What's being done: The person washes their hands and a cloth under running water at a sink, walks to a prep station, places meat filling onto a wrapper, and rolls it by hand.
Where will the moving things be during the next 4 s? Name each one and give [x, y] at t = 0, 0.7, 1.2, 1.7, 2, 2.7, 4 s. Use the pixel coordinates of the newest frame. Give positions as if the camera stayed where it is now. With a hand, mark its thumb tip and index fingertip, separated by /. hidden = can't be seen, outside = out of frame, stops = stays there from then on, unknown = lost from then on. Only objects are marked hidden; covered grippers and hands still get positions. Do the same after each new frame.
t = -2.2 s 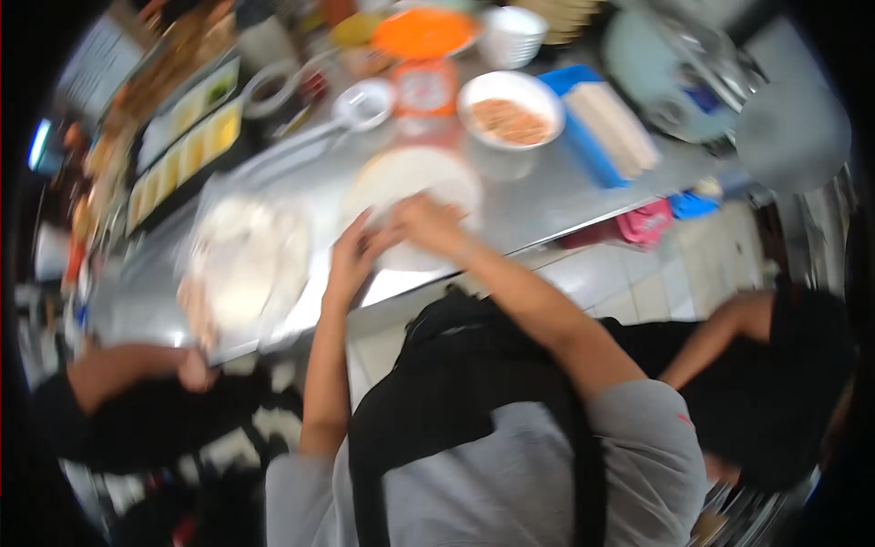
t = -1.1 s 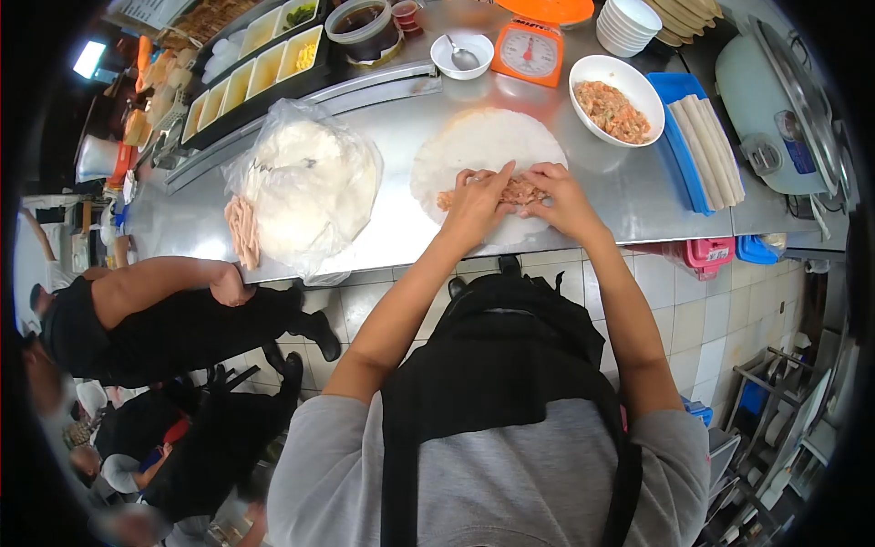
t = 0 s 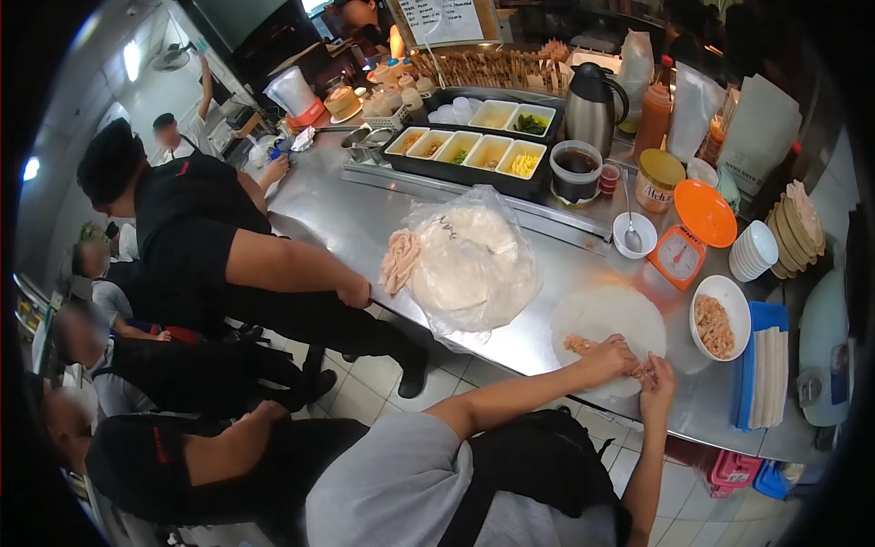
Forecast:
left hand: [627, 373]/[631, 369] [621, 373]/[635, 347] [581, 359]/[598, 332] [577, 352]/[593, 328] [573, 354]/[591, 327] [574, 350]/[583, 339] [606, 366]/[620, 343]
right hand: [643, 381]/[649, 358] [633, 377]/[640, 359] [622, 377]/[634, 355] [587, 359]/[595, 343] [593, 364]/[607, 344] [585, 349]/[588, 342] [620, 361]/[623, 355]

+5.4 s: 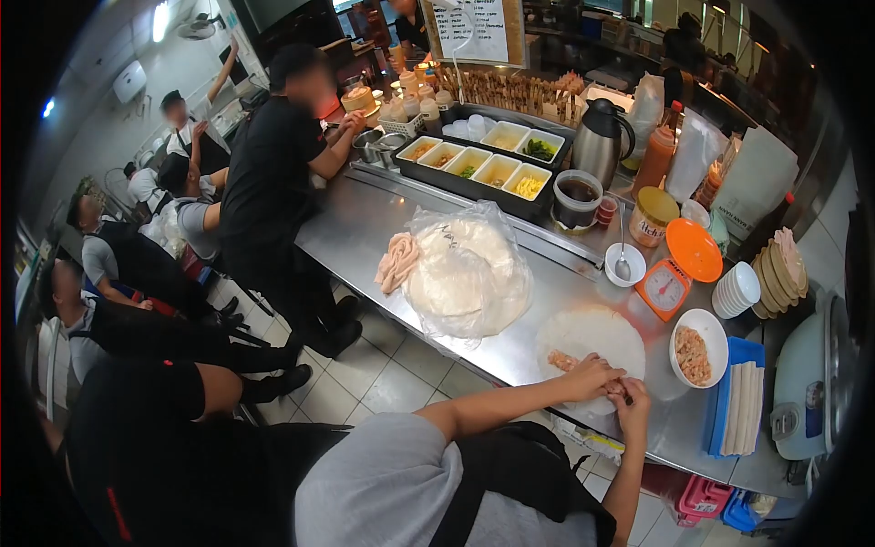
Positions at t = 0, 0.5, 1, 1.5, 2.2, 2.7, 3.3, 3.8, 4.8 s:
left hand: [608, 392]/[623, 374] [607, 392]/[611, 386] [562, 371]/[575, 347] [560, 362]/[573, 341] [557, 363]/[564, 345] [558, 362]/[567, 343] [556, 359]/[560, 335] stops
right hand: [615, 395]/[622, 381] [616, 393]/[624, 383] [609, 397]/[620, 382] [648, 397]/[653, 383] [577, 376]/[585, 372] [620, 400]/[625, 384] [618, 398]/[623, 384] [620, 396]/[631, 375] [623, 398]/[630, 379]

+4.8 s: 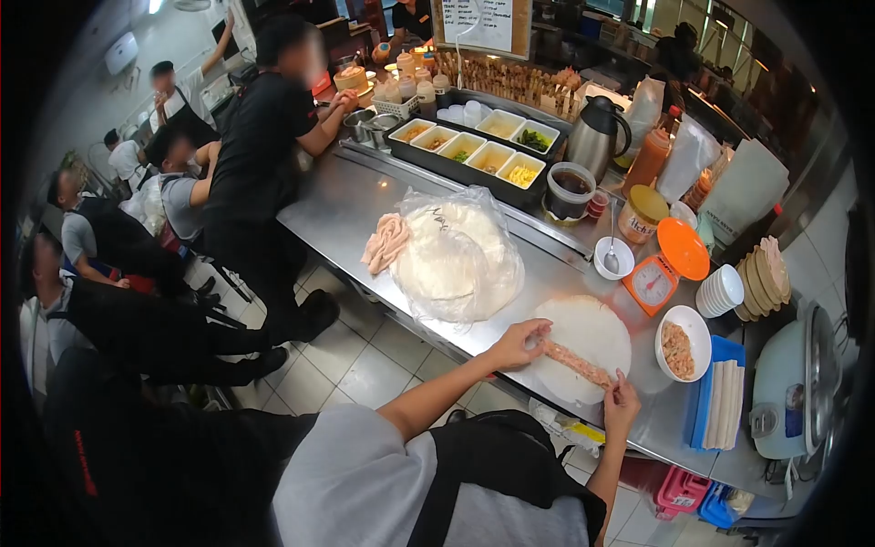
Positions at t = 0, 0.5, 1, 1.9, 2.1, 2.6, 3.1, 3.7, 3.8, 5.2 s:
left hand: [543, 349]/[550, 323] [542, 350]/[549, 326] [535, 341]/[545, 319] [538, 343]/[543, 339] [539, 347]/[543, 338] [547, 356]/[560, 327] [552, 352]/[566, 327] [562, 370]/[583, 339] [572, 375]/[593, 348] [576, 377]/[592, 360]
right hand: [610, 388]/[618, 370] [612, 389]/[622, 366] [588, 354]/[593, 338] [550, 344]/[552, 344] [552, 348]/[552, 348] [554, 357]/[557, 348] [564, 364]/[569, 354] [608, 389]/[615, 371] [598, 388]/[605, 370] [588, 378]/[592, 372]

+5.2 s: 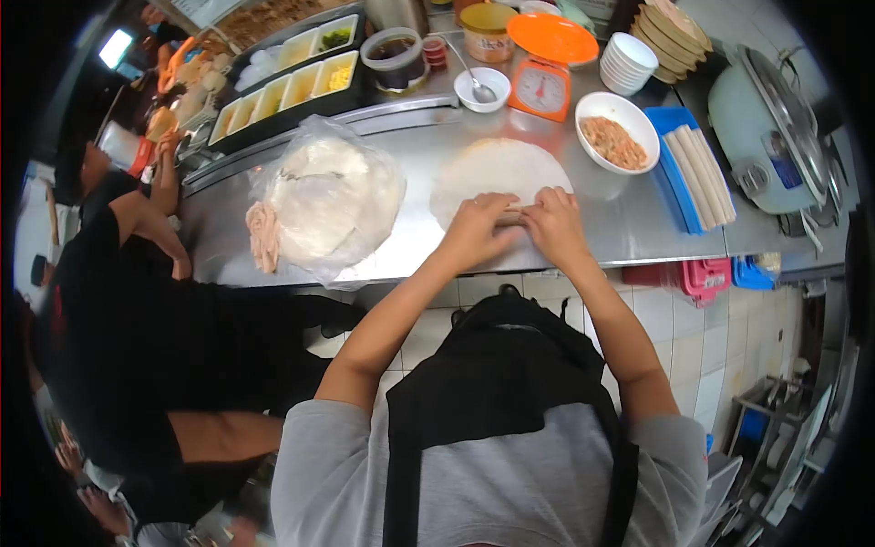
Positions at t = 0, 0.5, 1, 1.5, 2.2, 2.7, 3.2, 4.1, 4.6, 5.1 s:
left hand: [513, 234]/[518, 207] [495, 231]/[500, 224] [493, 221]/[499, 214] [500, 211]/[496, 191] [490, 209]/[491, 203] [493, 235]/[498, 226] [493, 222]/[504, 212] [488, 196]/[486, 179] [486, 200]/[485, 188] [487, 197]/[488, 186]
right hand: [528, 227]/[528, 218] [533, 227]/[524, 217] [541, 206]/[528, 194] [502, 218]/[499, 195] [500, 152]/[512, 156] [506, 197]/[508, 194] [512, 198]/[519, 199] [514, 201]/[509, 190] [487, 206]/[498, 201] [484, 211]/[495, 202]

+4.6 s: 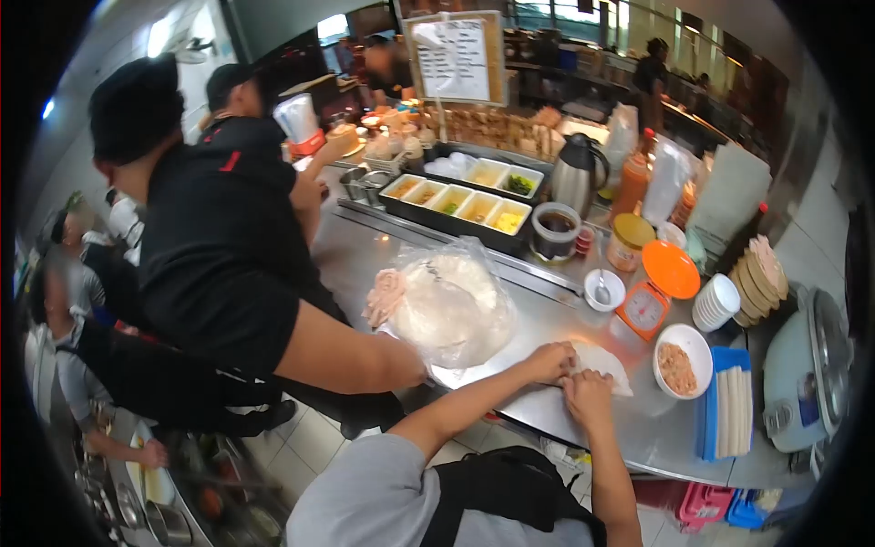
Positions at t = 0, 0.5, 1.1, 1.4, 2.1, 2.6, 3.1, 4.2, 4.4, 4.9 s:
left hand: [566, 376]/[570, 367] [567, 374]/[572, 367] [559, 379]/[569, 376] [560, 378]/[570, 376] [556, 383]/[569, 376] [560, 376]/[568, 371] [549, 380]/[554, 378] [544, 377]/[553, 376] [541, 380]/[550, 379] [573, 389]/[580, 385]
right hand: [567, 381]/[575, 381] [562, 383]/[572, 381] [563, 386]/[573, 384] [562, 385]/[573, 381] [559, 383]/[570, 377] [563, 396]/[574, 382] [554, 400]/[559, 385] [547, 401]/[553, 385] [546, 402]/[551, 386] [581, 408]/[583, 394]

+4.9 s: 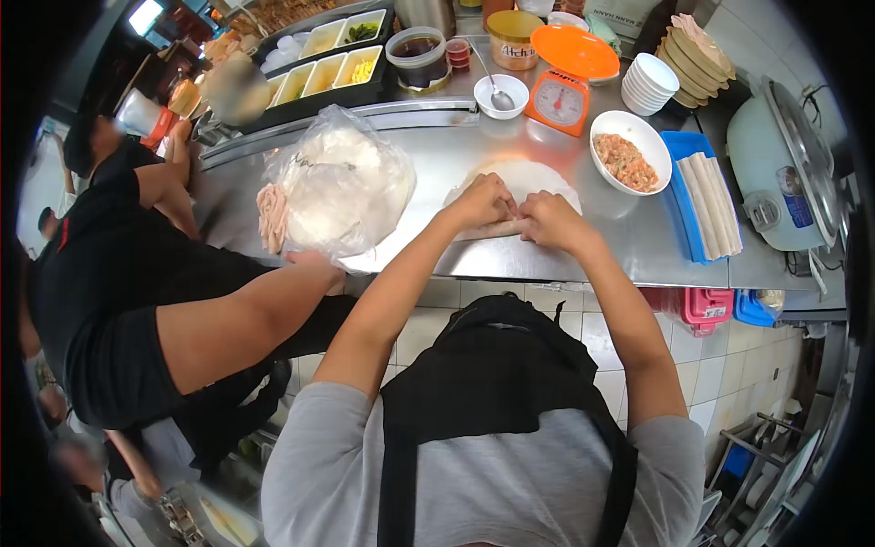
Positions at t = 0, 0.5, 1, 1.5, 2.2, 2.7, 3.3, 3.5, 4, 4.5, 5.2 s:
left hand: [507, 218]/[513, 211] [515, 227]/[517, 216] [536, 223]/[538, 220] [542, 218]/[538, 215] [558, 222]/[540, 217] [553, 199]/[534, 201] [520, 202]/[499, 226] [528, 209]/[505, 228] [465, 227]/[467, 217] [496, 231]/[497, 213] [502, 223]/[504, 215]
right hand: [526, 237]/[522, 220] [539, 238]/[537, 223] [555, 237]/[551, 222] [562, 233]/[555, 220] [599, 221]/[593, 210] [575, 219]/[571, 206] [545, 243]/[549, 227] [519, 243]/[523, 224] [557, 226]/[555, 221] [560, 229]/[557, 216] [531, 220]/[527, 214]

